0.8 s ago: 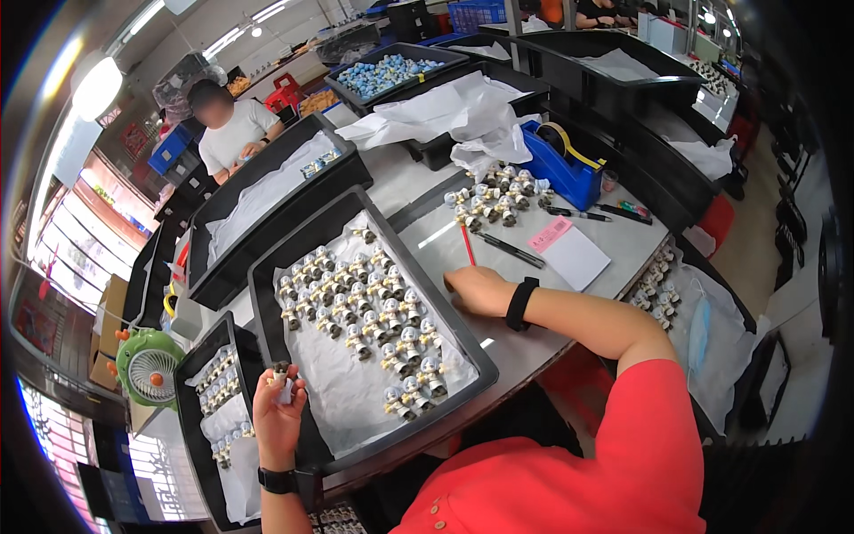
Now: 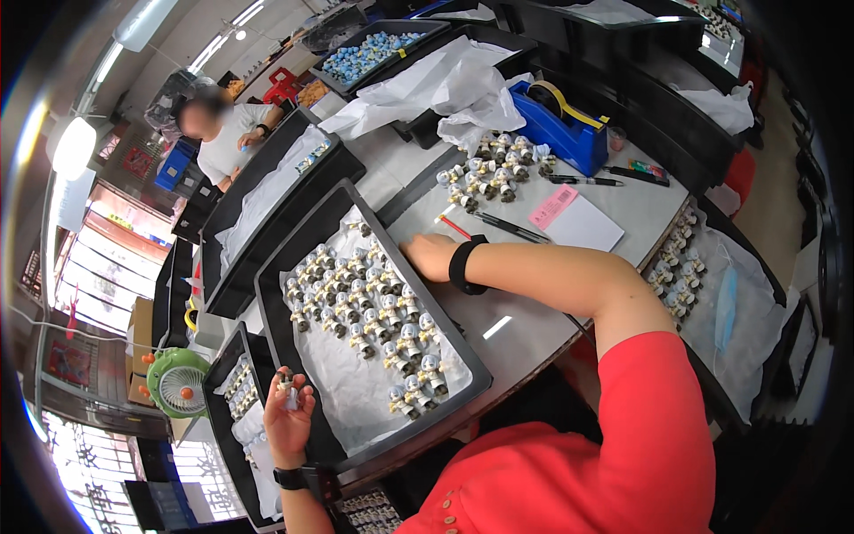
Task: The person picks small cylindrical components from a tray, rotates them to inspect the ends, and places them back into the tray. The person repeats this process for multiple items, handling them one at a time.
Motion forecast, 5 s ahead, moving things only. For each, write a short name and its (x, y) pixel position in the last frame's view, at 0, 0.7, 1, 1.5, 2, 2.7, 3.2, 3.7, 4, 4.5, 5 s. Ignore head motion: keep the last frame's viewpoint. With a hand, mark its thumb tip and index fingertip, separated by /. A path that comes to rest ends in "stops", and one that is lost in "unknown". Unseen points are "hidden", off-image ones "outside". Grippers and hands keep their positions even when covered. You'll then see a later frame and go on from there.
small white and gold figurine: (288, 391) (304, 370) (301, 369) (305, 368) (313, 366) stops
left hand: (280, 391)/(282, 367) (303, 378)/(296, 347) (306, 378)/(296, 346) (312, 377)/(303, 346) (319, 377)/(313, 345) stops
right hand: (415, 261)/(409, 255) (372, 163)/(373, 167) (290, 344)/(288, 345) (314, 355)/(306, 351) (315, 355)/(310, 355) (315, 359)/(311, 357) (314, 355)/(309, 355) (318, 359)/(314, 359) (318, 359)/(314, 360) (318, 358)/(313, 359) (315, 354)/(311, 353)

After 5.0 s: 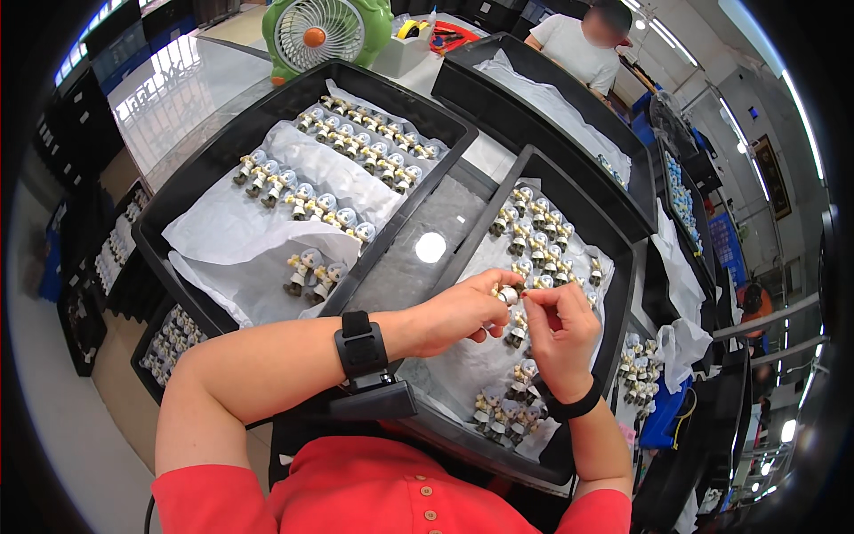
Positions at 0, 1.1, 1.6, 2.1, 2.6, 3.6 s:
small white and gold figurine: (504, 296) (507, 299) (508, 303) (508, 304) (508, 305) (508, 314)
right hand: (531, 303)/(536, 301) (537, 307)/(542, 306) (523, 311)/(528, 310) (536, 313)/(541, 311) (525, 311)/(529, 311) (614, 281)/(621, 260)

